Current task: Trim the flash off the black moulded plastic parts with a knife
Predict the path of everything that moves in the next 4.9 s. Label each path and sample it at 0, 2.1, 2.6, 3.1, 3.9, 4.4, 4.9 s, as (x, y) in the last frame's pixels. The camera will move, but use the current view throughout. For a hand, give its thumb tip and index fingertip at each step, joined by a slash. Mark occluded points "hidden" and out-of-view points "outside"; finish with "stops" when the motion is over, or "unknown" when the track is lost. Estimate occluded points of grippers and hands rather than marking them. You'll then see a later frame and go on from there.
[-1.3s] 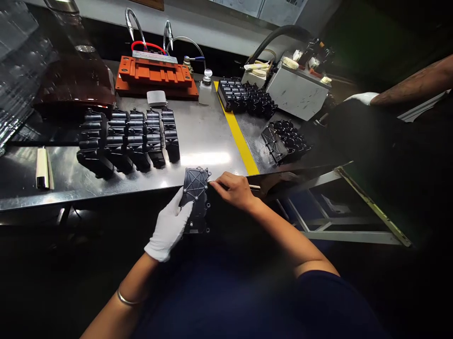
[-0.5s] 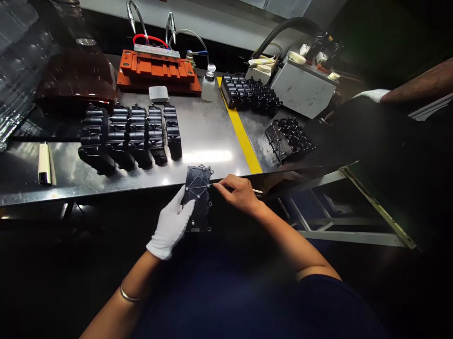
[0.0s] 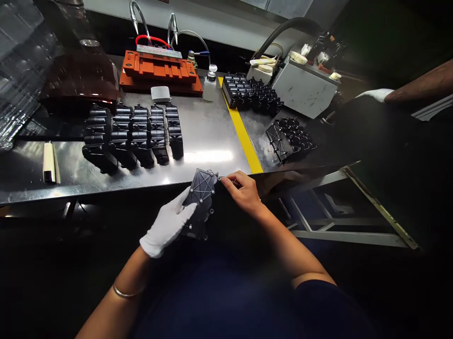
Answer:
black moulded plastic part: (200, 202) (172, 227) (171, 205) (142, 207) hidden hidden (128, 212)
slim metal trimming knife: (237, 186) (210, 219) (232, 214) (205, 220) (213, 220) (205, 218) (214, 221)
left hand: (199, 206)/(195, 187) (169, 225)/(166, 213) (175, 221)/(178, 215) (167, 201)/(154, 194) unknown
right hand: (219, 181)/(220, 184) (200, 217)/(197, 215) (205, 223)/(206, 202) (198, 217)/(195, 219) (206, 220)/(202, 218) (192, 218)/(189, 218) (207, 221)/(202, 218)

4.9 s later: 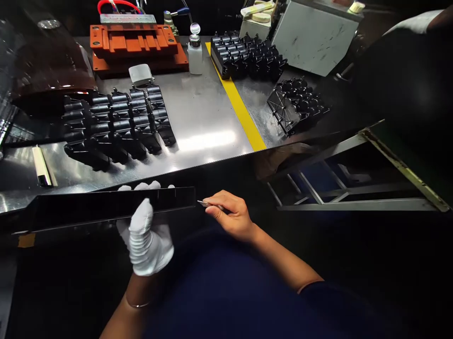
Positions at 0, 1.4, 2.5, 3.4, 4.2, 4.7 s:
black moulded plastic part: (117, 207) (194, 210) (185, 250) (196, 234) (198, 207) (201, 211)
slim metal trimming knife: (214, 206) (224, 201) (240, 178) (236, 190) (249, 191) (248, 197)
left hand: (149, 197)/(134, 187) (195, 196)/(194, 191) (193, 234)/(205, 236) (205, 219)/(205, 206) (203, 221)/(183, 196) (210, 228)/(195, 199)
right hand: (208, 207)/(203, 204) (214, 204)/(209, 202) (226, 199)/(221, 194) (216, 188)/(217, 196) (218, 217)/(233, 203) (220, 226)/(241, 211)

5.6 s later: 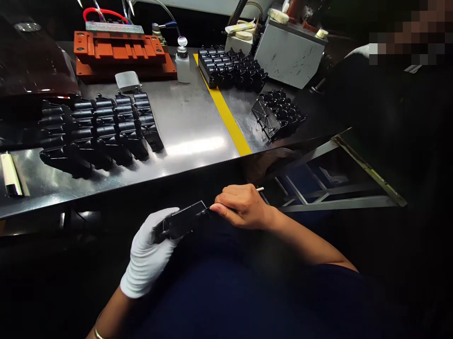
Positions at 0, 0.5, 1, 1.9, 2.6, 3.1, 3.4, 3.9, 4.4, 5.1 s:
black moulded plastic part: (183, 222) (191, 233) (189, 230) (189, 228) (170, 207) (173, 212) (175, 213) (173, 218) (166, 220) (176, 220)
slim metal trimming knife: (236, 199) (237, 212) (224, 206) (225, 209) (205, 208) (213, 202) (215, 203) (213, 208) (222, 223) (220, 216)
left hand: (180, 233)/(176, 215) (176, 239)/(182, 225) (183, 229)/(185, 219) (185, 227)/(188, 211) (166, 210)/(172, 194) (169, 212)/(173, 198) (170, 213)/(176, 200) (170, 216)/(176, 205) (175, 235)/(178, 212) (176, 222)/(182, 209)
right hand: (211, 205)/(222, 210) (214, 228)/(242, 222) (202, 254)/(222, 219) (207, 238)/(220, 219) (185, 222)/(189, 207) (204, 198)/(195, 194) (200, 202)/(203, 204) (203, 209)/(205, 211) (207, 234)/(211, 234) (203, 247)/(218, 226)

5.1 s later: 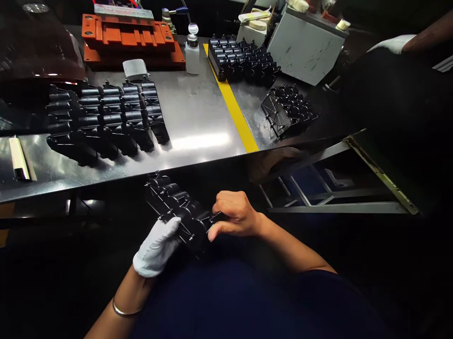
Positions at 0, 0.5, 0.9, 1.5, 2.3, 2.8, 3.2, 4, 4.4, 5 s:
black moulded plastic part: (180, 213) (181, 210) (182, 210) (184, 222) (169, 200) (178, 209) (177, 208) (183, 215) (194, 220) hidden
slim metal trimming knife: (225, 212) (226, 212) (228, 210) (240, 193) (232, 190) (224, 209) (222, 208) (230, 187) (235, 192) (233, 194)
right hand: (208, 241)/(223, 222) (208, 235)/(226, 218) (210, 241)/(231, 224) (221, 212)/(215, 184) (217, 185)/(220, 187) (204, 244)/(222, 220) (201, 230)/(217, 213) (205, 198)/(213, 197) (219, 208)/(227, 210) (212, 190)/(203, 194)

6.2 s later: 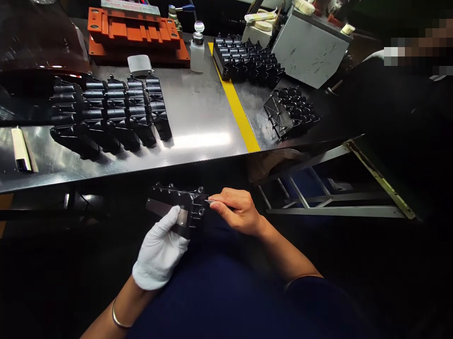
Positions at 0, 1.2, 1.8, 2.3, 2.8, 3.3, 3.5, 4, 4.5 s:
black moulded plastic part: (178, 209) (146, 207) (142, 209) (158, 206) (153, 204) (165, 203) (180, 205) (180, 204) (178, 202)
slim metal trimming knife: (226, 205) (221, 209) (222, 212) (228, 194) (231, 206) (238, 206) (243, 204) (241, 201) (246, 206)
left hand: (173, 215)/(176, 199) (179, 211)/(169, 193) (180, 215)/(170, 194) (184, 211)/(182, 206) (186, 210)/(184, 208) (191, 212)/(190, 211) (194, 208)/(197, 205) (194, 207)/(198, 204) (188, 204)/(191, 203)
right hand: (212, 205)/(205, 206) (206, 207)/(201, 214) (205, 210)/(204, 220) (218, 193)/(216, 188) (209, 202)/(210, 210) (212, 223)/(218, 226) (220, 227)/(227, 224) (214, 219)/(223, 215) (223, 235)/(231, 230)

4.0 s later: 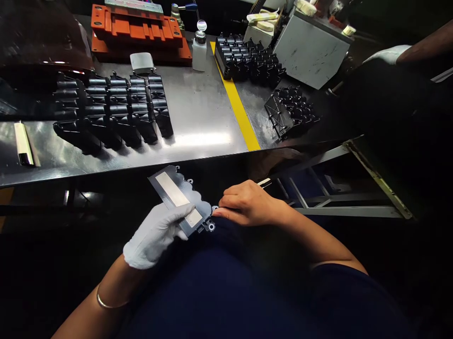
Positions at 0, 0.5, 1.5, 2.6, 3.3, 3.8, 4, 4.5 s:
black moulded plastic part: (181, 200) (179, 197) (191, 230) (193, 233) (194, 225) (196, 223) (196, 229) (195, 224)
slim metal trimming knife: (241, 198) (245, 203) (225, 199) (223, 212) (221, 202) (223, 207) (228, 207) (227, 204)
left hand: (195, 203)/(199, 200) (189, 200)/(192, 199) (189, 204)/(192, 210) (193, 205)/(196, 217) (188, 205)/(192, 212) (189, 207)/(193, 212) (191, 207)/(195, 213) (188, 202)/(190, 207)
right hand: (214, 214)/(223, 211) (223, 230)/(231, 226) (212, 200)/(200, 196) (213, 214)/(198, 207) (213, 200)/(212, 210) (208, 205)/(206, 215) (210, 215)/(212, 224) (211, 209)/(211, 217)

